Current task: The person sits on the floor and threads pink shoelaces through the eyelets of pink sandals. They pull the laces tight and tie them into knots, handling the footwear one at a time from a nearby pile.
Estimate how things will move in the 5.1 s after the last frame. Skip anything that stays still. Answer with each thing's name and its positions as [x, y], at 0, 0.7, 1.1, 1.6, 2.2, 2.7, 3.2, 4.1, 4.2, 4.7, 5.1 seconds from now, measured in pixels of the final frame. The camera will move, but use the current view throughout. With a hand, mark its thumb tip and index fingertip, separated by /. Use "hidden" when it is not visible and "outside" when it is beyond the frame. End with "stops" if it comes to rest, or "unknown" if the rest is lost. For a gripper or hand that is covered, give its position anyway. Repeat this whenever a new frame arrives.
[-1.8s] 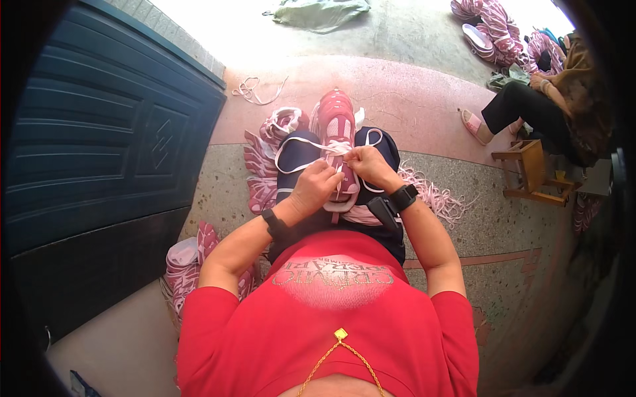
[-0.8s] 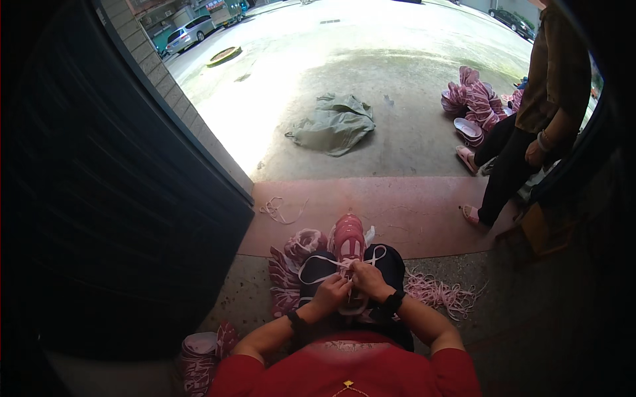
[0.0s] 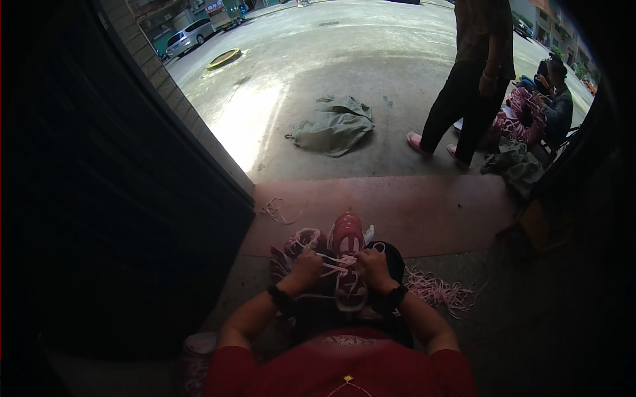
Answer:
pale pink shoelace: [344, 263] [347, 265] [344, 266] [346, 265] [353, 267] [359, 269] [357, 269] [353, 267] stops
left hand: [317, 265]/[315, 263] [185, 254]/[186, 251] [249, 243]/[248, 234] [323, 252]/[320, 252] [315, 254]/[308, 258] [347, 263]/[345, 266] [343, 260]/[337, 265] [310, 268]/[310, 269] [331, 274]/[329, 275] [335, 276]/[332, 277] [339, 272]/[335, 274]
right hand: [356, 265]/[355, 258] [377, 256]/[375, 252] [364, 281]/[357, 277] [357, 282]/[356, 277] [440, 266]/[435, 265] [522, 278]/[519, 275] [539, 286]/[538, 288] [373, 276]/[373, 276] [371, 274]/[372, 274] stops

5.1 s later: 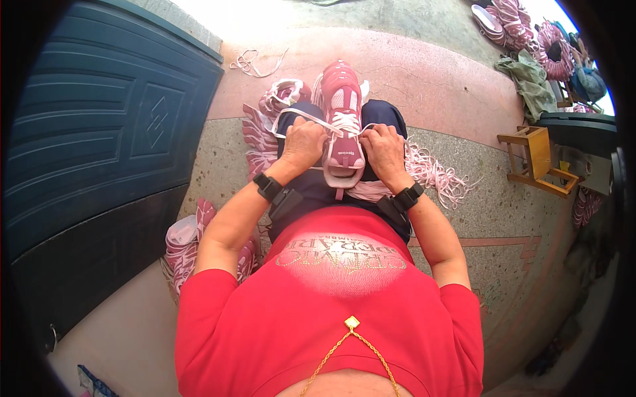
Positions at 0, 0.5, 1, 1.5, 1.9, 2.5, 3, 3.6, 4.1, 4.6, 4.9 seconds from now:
pale pink shoelace: [343, 127] [345, 130] [353, 132] [355, 125] [382, 140] [341, 128] [343, 129] [349, 132] [343, 133] stops
left hand: [325, 136]/[320, 139] [332, 145]/[326, 139] [354, 115]/[352, 104] [376, 110]/[373, 101] [366, 110]/[368, 100] [315, 128]/[321, 115] [320, 126]/[323, 118] [205, 40]/[205, 43] [320, 131]/[322, 140] [312, 144]/[311, 144] [318, 145]/[314, 147]
right hand: [362, 141]/[364, 139] [371, 144]/[375, 145] [366, 146]/[363, 138] [361, 145]/[356, 137] [605, 173]/[600, 166] [333, 143]/[337, 139] [551, 73]/[551, 114] [549, 110]/[544, 118] [370, 143]/[370, 143] [361, 151]/[363, 148] [359, 147]/[362, 143]

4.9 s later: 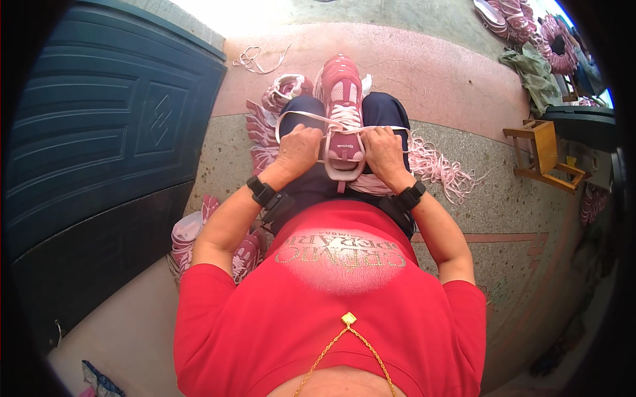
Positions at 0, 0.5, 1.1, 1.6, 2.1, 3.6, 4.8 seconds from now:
pale pink shoelace: [344, 124] [346, 124] [352, 121] [351, 120] [350, 128] [362, 132] [348, 124]
left hand: [319, 138]/[315, 141] [329, 141]/[318, 142] [347, 125]/[338, 122] [345, 119]/[336, 117] [314, 113]/[320, 101] [358, 133]/[352, 125] [309, 56]/[319, 60]
right hand: [361, 140]/[363, 136] [366, 139]/[368, 130] [369, 145]/[361, 137] [365, 140]/[363, 135] [543, 144]/[541, 123] [467, 95]/[463, 118] [489, 47]/[468, 40]

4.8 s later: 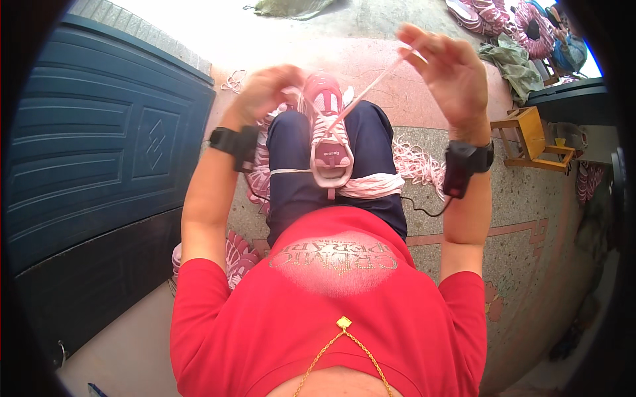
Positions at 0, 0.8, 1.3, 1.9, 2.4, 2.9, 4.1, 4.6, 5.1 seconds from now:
nested stack of laced pink shoe uppers: [329, 129] [327, 128] [328, 126] [328, 127] [326, 131] [323, 121] [309, 104] [306, 106] [312, 107]
pale pink shoelace: [330, 129] [329, 136] [329, 134] [330, 136] [327, 130] [322, 142] stops
nested stack of unlaced pink shoe uppers: [257, 174] [257, 174] [257, 174] [257, 174] [257, 174] [257, 174] [244, 149] [238, 147] [248, 137]
left hand: [290, 72]/[300, 74] [302, 153]/[303, 154] [308, 154]/[307, 153] [310, 153]/[312, 147] [329, 109]/[327, 108] [225, 152]/[225, 152] [280, 138]/[274, 132] [264, 138]/[259, 135] [254, 104]/[255, 107]
right hand: [449, 37]/[428, 34] [350, 148]/[348, 147] [352, 148]/[357, 149] [357, 149]/[352, 144] [339, 108]/[343, 95] [357, 130]/[362, 119] [339, 123]/[352, 100] stops

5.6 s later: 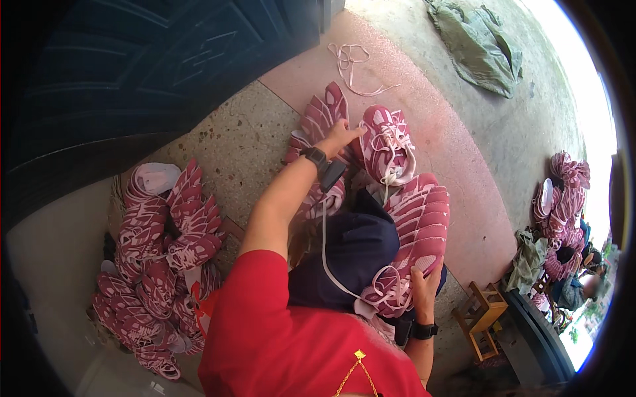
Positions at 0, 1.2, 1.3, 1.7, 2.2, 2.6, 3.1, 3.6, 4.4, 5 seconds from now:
nested stack of laced pink shoe uppers: [413, 238] [499, 276] [506, 275] [308, 129] [308, 129] [308, 129] [308, 129] hidden hidden hidden
nested stack of unlaced pink shoe uppers: [318, 149] [288, 370] [294, 374] [295, 350] [275, 306] [294, 200] [296, 198] [224, 219] [272, 243] [288, 237]
single unlaced pink shoe upper: hidden [196, 115] [195, 105] [363, 260] [373, 154] [396, 182] [421, 188] [452, 169] [431, 277] [428, 286]
right hand: [415, 268]/[436, 249] [526, 301]/[536, 287] [536, 295]/[546, 282] [452, 230]/[487, 214] [376, 186]/[375, 178] [413, 202]/[403, 206] [448, 202]/[433, 192] [504, 194]/[488, 169] [435, 297]/[439, 273] [430, 311]/[435, 285]

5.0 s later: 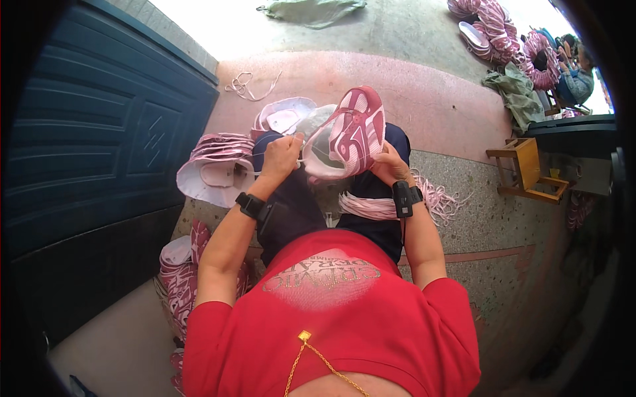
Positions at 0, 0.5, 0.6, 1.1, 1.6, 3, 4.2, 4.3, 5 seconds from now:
nested stack of unlaced pink shoe uppers: [217, 169] [226, 154] stops
single unlaced pink shoe upper: [350, 134] [325, 144] [322, 143] [337, 137] [337, 143] [303, 129] [321, 134] [321, 134] [325, 131]
white plastic bag: [318, 127] [318, 127] [318, 127] [318, 127] [318, 127] [340, 133] [342, 132] [342, 131] [348, 133]
left hand: [301, 134]/[297, 152] [299, 81]/[293, 90] [294, 87]/[290, 87] [298, 158]/[303, 161] [320, 167]/[317, 170] [283, 146]/[283, 153] [302, 154]/[297, 160] stops
right hand: [376, 150]/[363, 133] [336, 168]/[331, 163] [336, 171]/[330, 167] [354, 152]/[344, 143] [363, 139]/[355, 136] [340, 115]/[340, 107] [330, 144]/[328, 133] [329, 144]/[328, 134] [331, 151]/[329, 141]

